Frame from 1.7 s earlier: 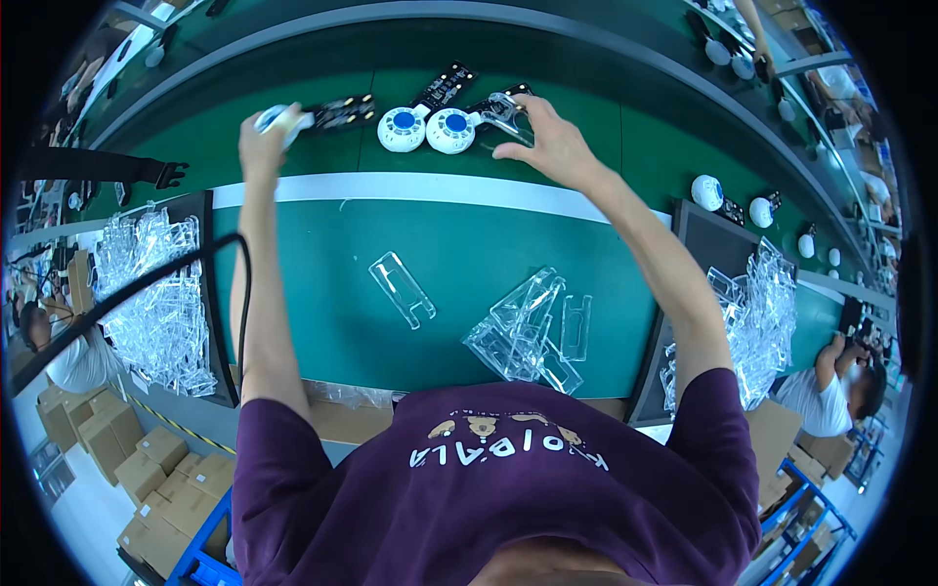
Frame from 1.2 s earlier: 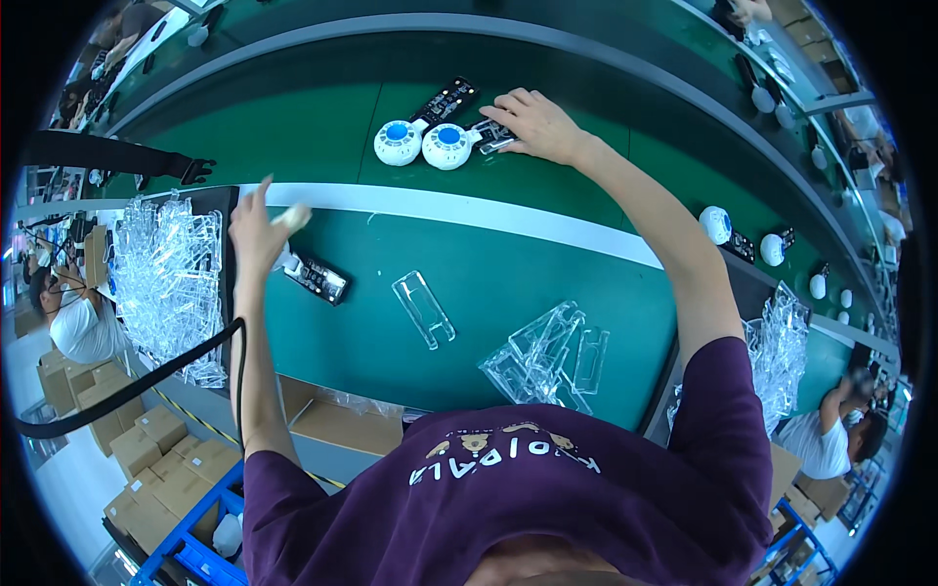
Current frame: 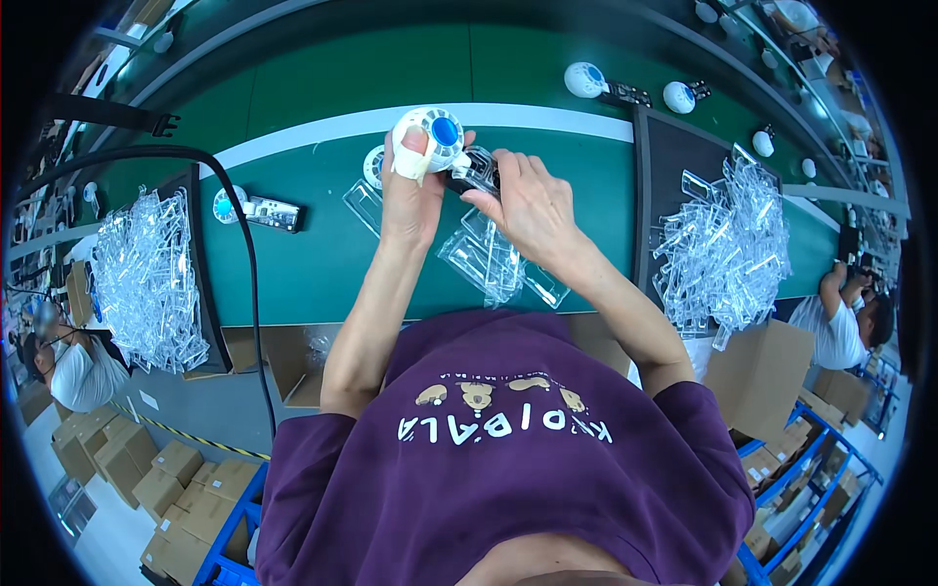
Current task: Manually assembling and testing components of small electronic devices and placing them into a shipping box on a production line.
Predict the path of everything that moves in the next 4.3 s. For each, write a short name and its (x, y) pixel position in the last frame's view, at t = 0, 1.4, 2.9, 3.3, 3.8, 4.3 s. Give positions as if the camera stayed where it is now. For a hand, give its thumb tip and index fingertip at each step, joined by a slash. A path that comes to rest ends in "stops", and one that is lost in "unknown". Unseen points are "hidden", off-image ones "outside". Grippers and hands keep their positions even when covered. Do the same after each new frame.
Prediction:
white and black handheld fan: (444, 152) (448, 161) (178, 83) stops
white and black handheld fan: (601, 84) (601, 84) (426, 65) (465, 76) (475, 102) (462, 106)
clear plastic cover: (476, 168) (500, 178) (308, 75) stops
clear plastic cover: hidden hidden (562, 208) (594, 131) (501, 124) (511, 115)
left hand: (417, 129)/(431, 113) (470, 141)/(467, 112) (401, 50)/(388, 68) (447, 31)/(423, 31) (459, 70)/(436, 69) (459, 104)/(460, 94)
right hand: (464, 205)/(502, 158) (544, 163)/(539, 142) (544, 231)/(578, 206) (578, 152)/(589, 127) (481, 159)/(509, 110) (492, 139)/(510, 101)

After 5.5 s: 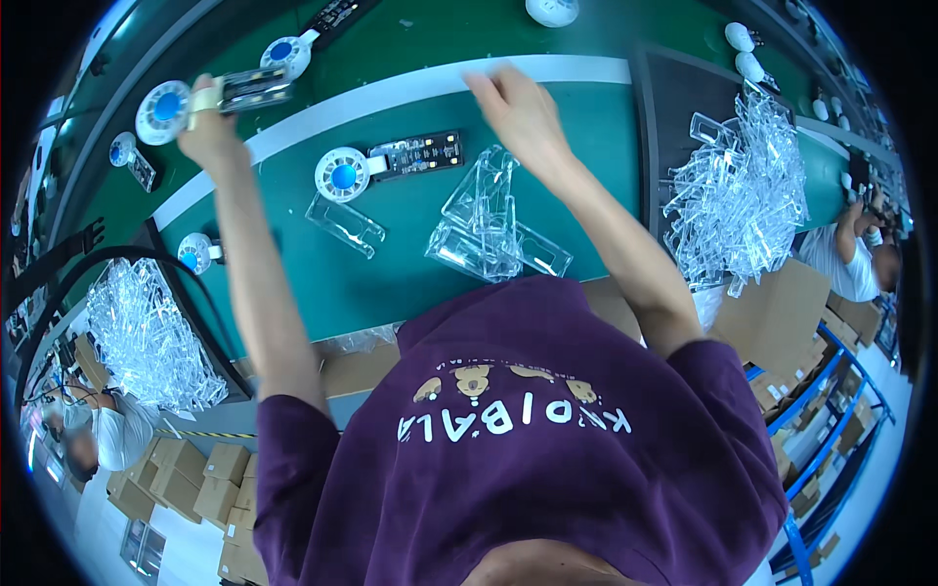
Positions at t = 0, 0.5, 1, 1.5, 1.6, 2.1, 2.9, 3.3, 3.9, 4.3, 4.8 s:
white and black handheld fan: (208, 101) (87, 215) (87, 215) (87, 215) (87, 215) (87, 215) (87, 215) (87, 215) (87, 215) hidden hidden
white and black handheld fan: (303, 42) (279, 46) (231, 38) (331, 34) (347, 31) (409, 50) (526, 182) outside (416, 12) stops
white and black handheld fan: (553, 9) (553, 9) (553, 9) (553, 9) (553, 9) (553, 9) (553, 9) (553, 9) (254, 43) (345, 76) (408, 93)
clear plastic cover: (252, 91) (112, 196) (112, 196) (112, 196) (112, 196) (112, 196) (112, 196) (112, 196) hidden hidden hidden
clear plastic cover: hidden (528, 198) (638, 226) (320, 44) (335, 72) (463, 187) (737, 258) outside (455, 7) stops
clear plastic cover: hidden hidden hidden hidden hidden hidden hidden (498, 185) (500, 184) (502, 78) (447, 118)
left hand: (209, 78)/(207, 83) (290, 61)/(272, 89) (188, 48)/(196, 52) (248, 48)/(277, 10) (275, 48)/(309, 2) (329, 39)/outside (513, 132)/(460, 73) (323, 37)/(247, 50) (271, 16)/(209, 45) (311, 26)/(299, 27) (364, 41)/(357, 29)
right hand: (460, 79)/(489, 97) (516, 197)/(521, 189) (615, 158)/(576, 143) (401, 62)/(424, 5) (388, 76)/(416, 10) (433, 94)/(455, 18) (597, 46)/(545, 69) outside (502, 194)/(518, 179) (521, 124)/(525, 76) (460, 154)/(464, 90)

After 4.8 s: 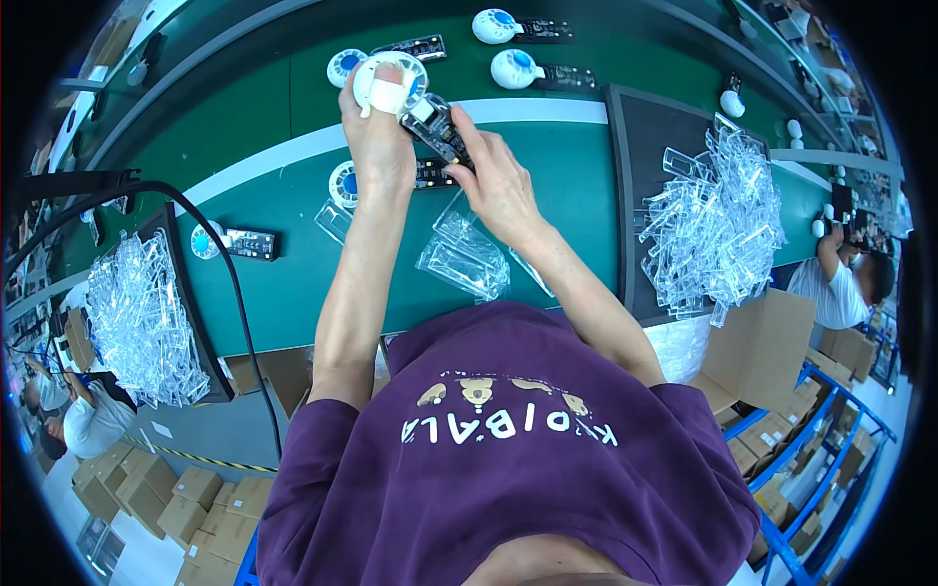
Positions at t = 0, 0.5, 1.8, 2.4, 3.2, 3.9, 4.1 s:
white and black handheld fan: (410, 105) (408, 135) (151, 162) stops
white and black handheld fan: (535, 70) (535, 70) (433, 58) (454, 71) (455, 106) (450, 29) (339, 38)
white and black handheld fan: (516, 26) (516, 26) (516, 26) (516, 26) (516, 26) (278, 80) (260, 77)
clear plastic cover: (438, 129) (453, 141) (163, 165) stops
clear plastic cover: (459, 214) (459, 214) (539, 158) (467, 96) (485, 118) (478, 41) (472, 40)
left hand: (382, 68)/(377, 63) (417, 119)/(423, 104) (411, 42)/(375, 51) (432, 41)/(415, 46) (473, 101)/(457, 79) (254, 80)/(234, 111) (236, 67)/(237, 81)
right hand: (450, 174)/(456, 119) (507, 103)/(476, 113) (532, 143)/(526, 136) (464, 117)/(484, 69) (539, 88)/(494, 105) (508, 23)/(515, 26) (537, 145)/(550, 145)

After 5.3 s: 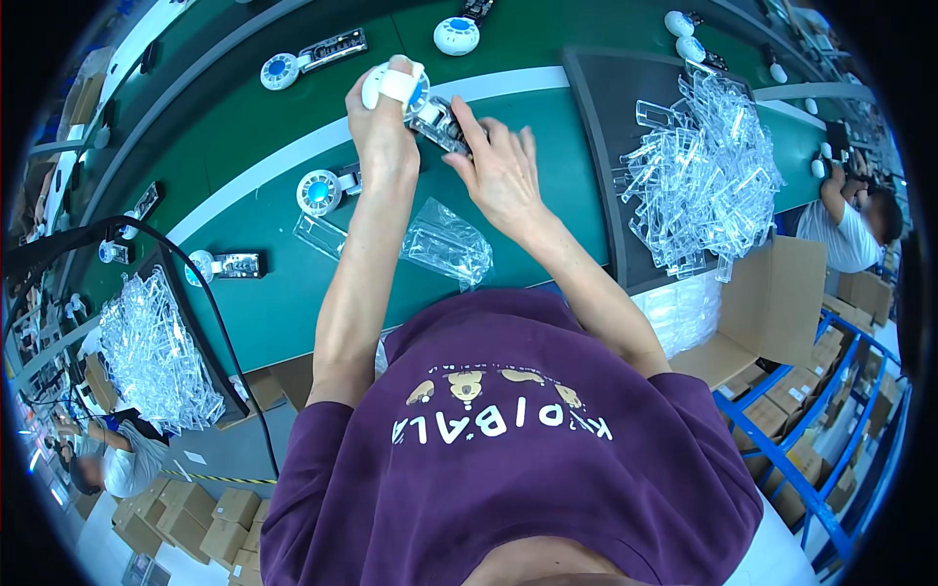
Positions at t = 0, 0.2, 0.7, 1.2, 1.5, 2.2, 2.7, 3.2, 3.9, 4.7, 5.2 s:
white and black handheld fan: (416, 105) (420, 106) (388, 148) (287, 65) (140, 156) stops
white and black handheld fan: (460, 29) (460, 29) (460, 29) (460, 29) (399, 19) (444, 60) (471, 96) (478, 90) (482, 115) (258, 73) (258, 73)
white and black handheld fan: (696, 51) (696, 51) (696, 51) (696, 51) (696, 51) (696, 51) (696, 51) (696, 51) (696, 51) (696, 51) (513, 7)
clear plastic cover: (440, 126) (451, 123) (424, 128) (331, 53) (244, 86) (244, 86) (244, 86) (244, 86) hidden hidden hidden
clear plastic cover: (657, 116) (657, 116) (657, 116) (651, 120) (648, 122) (553, 145) (540, 121) (489, 123) (507, 126) (273, 84) (273, 84)
clear plastic cover: hidden hidden hidden hidden hidden hidden hidden hidden hidden (698, 119) (591, 83)
left hand: (400, 64)/(380, 70) (404, 80)/(398, 71) (449, 134)/(421, 106) (298, 53)/(284, 59) (378, 63)/(342, 77) (389, 37)/(363, 40) (437, 58)/(421, 63) (449, 56)/(423, 54) (495, 112)/(475, 89) (353, 44)/(320, 52) (454, 25)/(413, 27)
right hand: (458, 154)/(461, 105) (463, 152)/(466, 99) (498, 80)/(461, 105) (611, 77)/(610, 64) (644, 133)/(641, 110) (558, 166)/(562, 142) (531, 149)/(552, 117) (479, 163)/(501, 113) (554, 90)/(518, 111) (701, 109)/(712, 112) (605, 116)/(601, 73)

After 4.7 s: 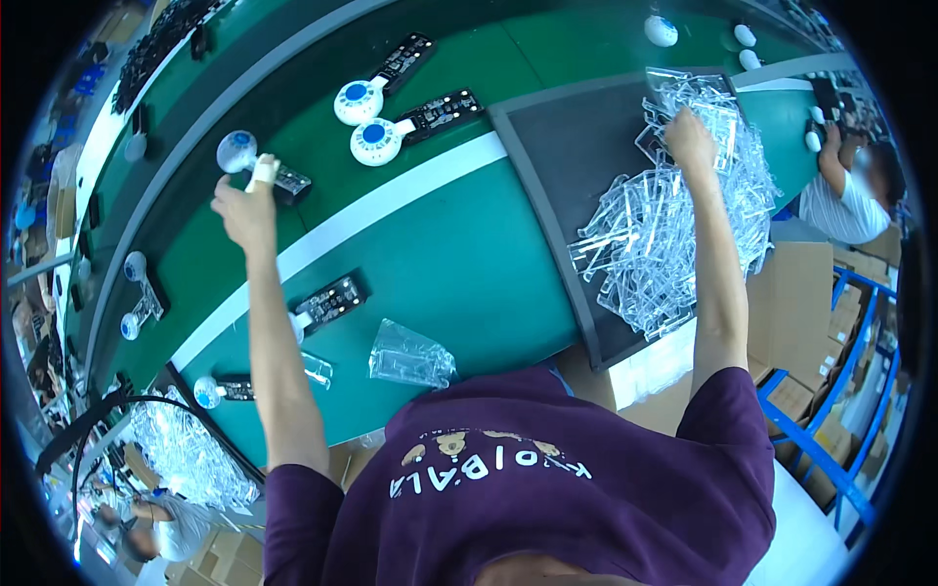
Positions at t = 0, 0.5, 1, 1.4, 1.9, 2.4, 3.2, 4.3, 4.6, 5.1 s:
white and black handheld fan: (407, 127) (366, 133) (334, 223) (337, 219) (334, 246) (312, 128) (203, 231) stops
white and black handheld fan: (377, 84) (377, 84) (377, 84) (377, 84) (377, 84) (377, 84) (201, 228) (293, 320) (294, 336) (335, 306)
clear plastic cover: (667, 132) (511, 177) (356, 269) (371, 271) (380, 252) (345, 147) (216, 255) stops
clear plastic cover: hidden hidden hidden hidden hidden (629, 101) (483, 256) (364, 241) (373, 252) (394, 234)
left hand: (270, 165)/(245, 176) (352, 130)/(316, 136) (296, 197)/(289, 191) (327, 214)/(336, 193) (367, 237)/(351, 207) (316, 122)/(300, 126) (213, 203)/(173, 225) (276, 245)/(266, 215) (337, 245)/(345, 216) (372, 238)/(351, 212)
right hand: (668, 121)/(682, 120) (534, 214)/(526, 148) (388, 277)/(381, 218) (397, 268)/(395, 201) (457, 163)/(422, 197) (640, 108)/(643, 95) (509, 214)/(496, 220) (370, 295)/(365, 235) (382, 257)/(390, 212) (436, 164)/(414, 209)

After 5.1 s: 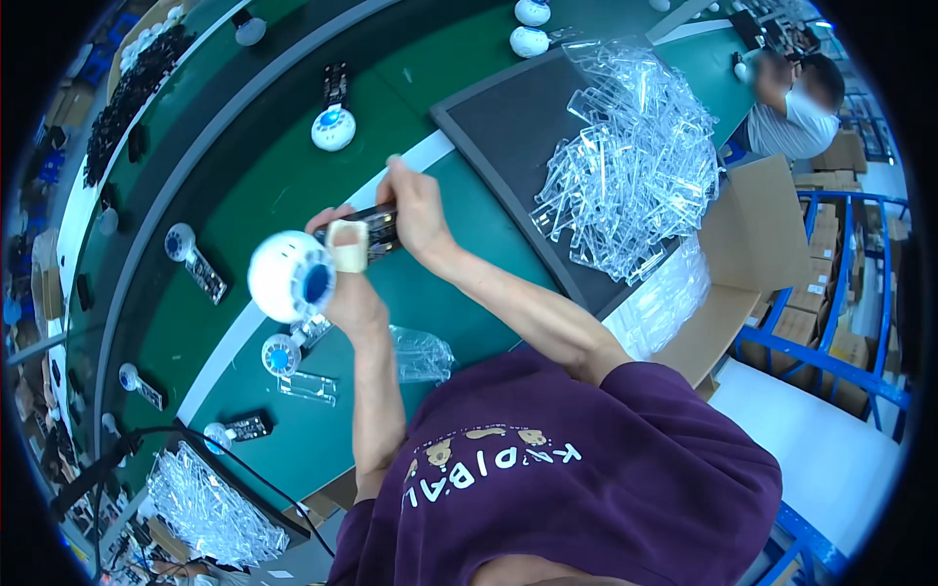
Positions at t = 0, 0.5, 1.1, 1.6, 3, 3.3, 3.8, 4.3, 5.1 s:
white and black handheld fan: (322, 261) (213, 212) (156, 337) stops
white and black handheld fan: (334, 113) (334, 113) (290, 157) (281, 221) (328, 276) (347, 321) (207, 249) stops
white and black handheld fan: (535, 41) (535, 41) (535, 41) (535, 41) (535, 41) (535, 41) (535, 41) (385, 159) (308, 228)
clear plastic cover: (369, 234) (281, 278) (169, 349) stops
clear plastic cover: hidden (578, 61) (440, 219) (440, 258) (379, 246) (372, 267) (221, 268) stops
clear plastic cover: hidden hidden hidden hidden hidden hidden hidden (617, 166) (357, 207)
left hand: (349, 225)/(327, 211) (239, 201)/(200, 216) (315, 165)/(262, 156) (198, 248)/(198, 227) (340, 256)/(315, 234) (374, 260)/(335, 238) (249, 190)/(229, 205) (371, 169)/(320, 165) (309, 173)/(301, 179)
right hand: (393, 157)/(382, 204) (585, 61)/(573, 44) (447, 199)/(444, 184) (436, 274)/(399, 271) (415, 182)/(387, 216) (395, 170)/(369, 217) (601, 146)/(625, 142) (605, 159)/(618, 138) (370, 221)/(361, 173)

